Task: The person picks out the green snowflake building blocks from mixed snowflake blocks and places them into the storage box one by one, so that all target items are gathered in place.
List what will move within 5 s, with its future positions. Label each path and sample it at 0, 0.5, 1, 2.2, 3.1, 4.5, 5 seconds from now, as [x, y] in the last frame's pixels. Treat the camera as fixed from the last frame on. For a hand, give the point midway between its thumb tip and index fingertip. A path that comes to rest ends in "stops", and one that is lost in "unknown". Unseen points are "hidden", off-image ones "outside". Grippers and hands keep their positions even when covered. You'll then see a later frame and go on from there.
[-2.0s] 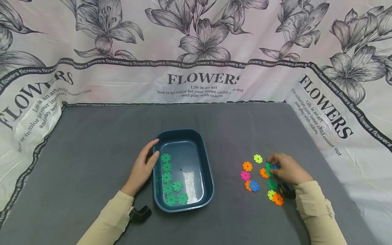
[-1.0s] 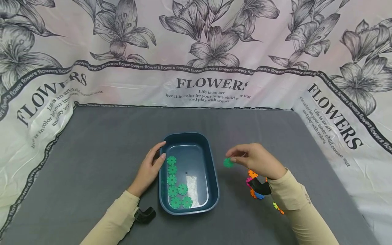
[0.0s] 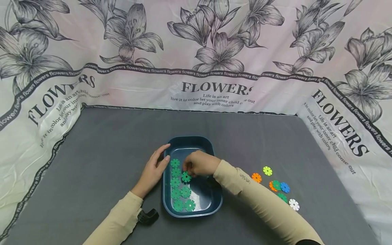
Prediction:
green snowflake block: [282, 199] [282, 199] hidden [281, 197] [207, 158] [185, 170] [185, 171]
right hand: [190, 172] [189, 175] [242, 174] [280, 195] [210, 156] [187, 168] [185, 179]

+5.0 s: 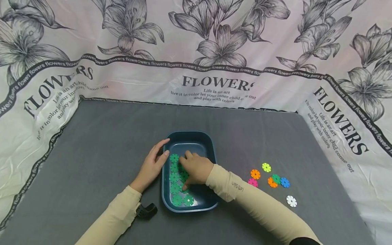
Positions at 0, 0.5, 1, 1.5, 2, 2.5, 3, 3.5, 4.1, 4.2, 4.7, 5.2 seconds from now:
green snowflake block: [276, 179] [276, 179] [276, 179] [277, 177] [276, 176] [246, 154] [190, 153] [185, 158] stops
right hand: [184, 175] [198, 164] [275, 186] [277, 177] [275, 175] [248, 150] [193, 148] [187, 153] [196, 153] [206, 159] [215, 179] [218, 167]

